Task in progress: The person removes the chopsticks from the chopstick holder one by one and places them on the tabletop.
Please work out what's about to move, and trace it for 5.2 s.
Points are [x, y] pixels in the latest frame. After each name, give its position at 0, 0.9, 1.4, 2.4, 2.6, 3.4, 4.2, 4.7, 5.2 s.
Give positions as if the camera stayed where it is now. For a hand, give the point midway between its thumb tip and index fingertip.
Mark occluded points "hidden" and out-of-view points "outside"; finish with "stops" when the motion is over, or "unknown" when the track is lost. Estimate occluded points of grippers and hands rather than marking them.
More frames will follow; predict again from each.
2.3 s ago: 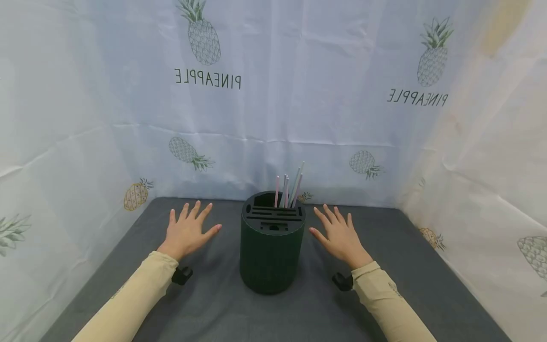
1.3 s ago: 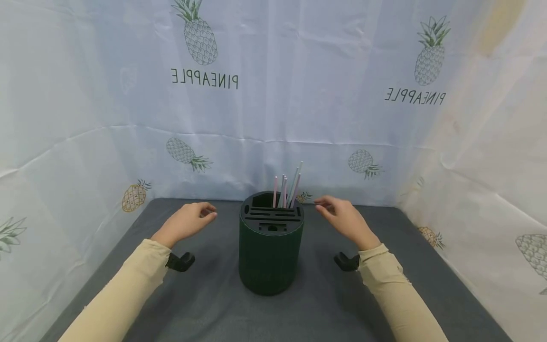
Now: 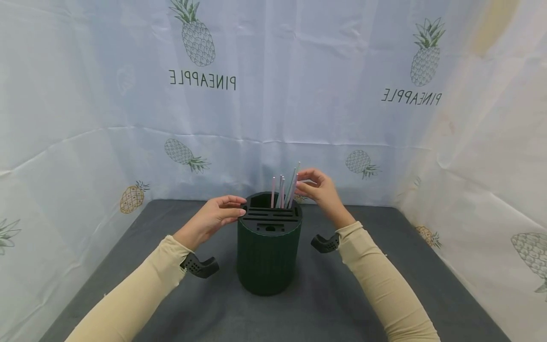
pale green chopstick: [293, 184] [293, 185] [295, 180] [324, 213] [315, 234] [307, 254] stops
right hand: [297, 182] [294, 185] [300, 166] [326, 181] [314, 205] [304, 231] [303, 235] [307, 219] [312, 178]

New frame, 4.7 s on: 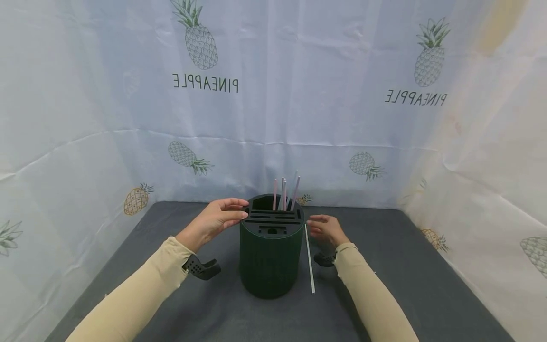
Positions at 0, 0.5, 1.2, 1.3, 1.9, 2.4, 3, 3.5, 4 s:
purple chopstick: [296, 193] [296, 193] [295, 193] [295, 193] [300, 182] [334, 151] [332, 229] [324, 251] [320, 256]
right hand: [310, 221] [314, 180] [294, 201] [294, 201] [300, 183] [343, 129] [333, 201] [322, 227] [317, 236]

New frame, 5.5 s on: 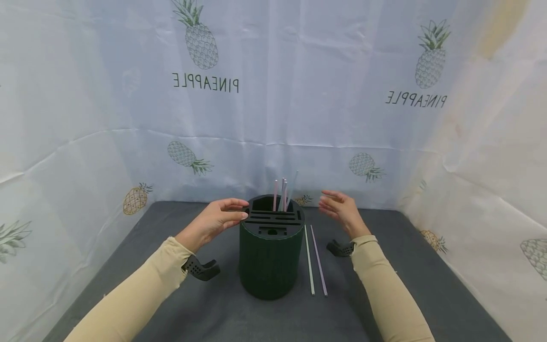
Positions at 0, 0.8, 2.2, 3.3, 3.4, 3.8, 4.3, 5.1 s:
light blue chopstick: [292, 191] [292, 191] [342, 169] [329, 259] [328, 260] stops
right hand: [323, 195] [293, 188] [355, 138] [325, 234] [324, 236] [321, 239] [321, 240] [315, 179]

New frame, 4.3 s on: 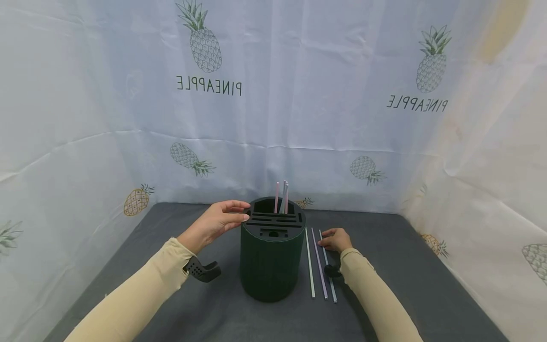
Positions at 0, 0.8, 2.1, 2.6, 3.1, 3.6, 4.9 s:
pink chopstick: [286, 199] [286, 199] [293, 197] [329, 153] [340, 200] [341, 252] [336, 265]
right hand: [322, 243] [316, 181] [294, 190] [343, 124] [345, 168] [338, 224] [332, 240]

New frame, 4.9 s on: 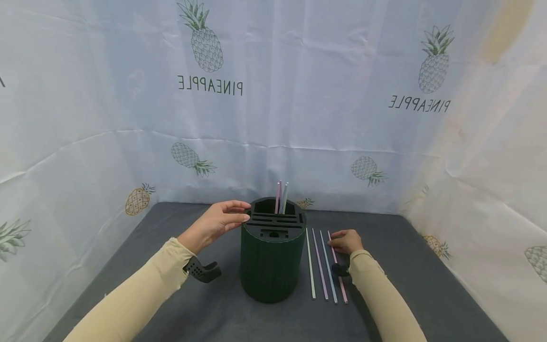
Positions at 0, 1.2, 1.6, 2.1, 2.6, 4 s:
pale green chopstick: [285, 199] [285, 199] [286, 199] [288, 197] [321, 161] [347, 264]
right hand: [332, 241] [289, 195] [285, 203] [291, 190] [342, 131] [343, 241]

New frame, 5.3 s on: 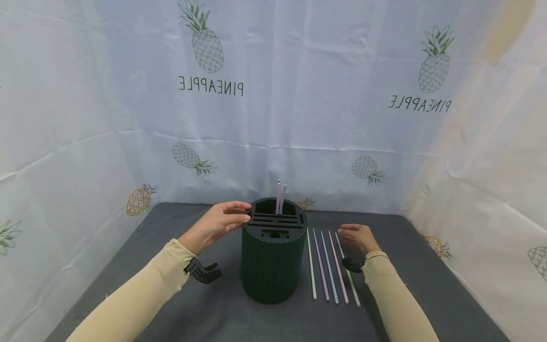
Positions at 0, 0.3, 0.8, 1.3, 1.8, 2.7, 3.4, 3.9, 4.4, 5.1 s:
light blue chopstick: [283, 199] [283, 199] [283, 199] [282, 199] [282, 200] [337, 150] [357, 230] [359, 260] [357, 269] [355, 270]
right hand: [342, 232] [337, 200] [303, 191] [283, 203] [281, 206] [350, 123] [360, 201] [356, 234] [351, 247] [350, 249]

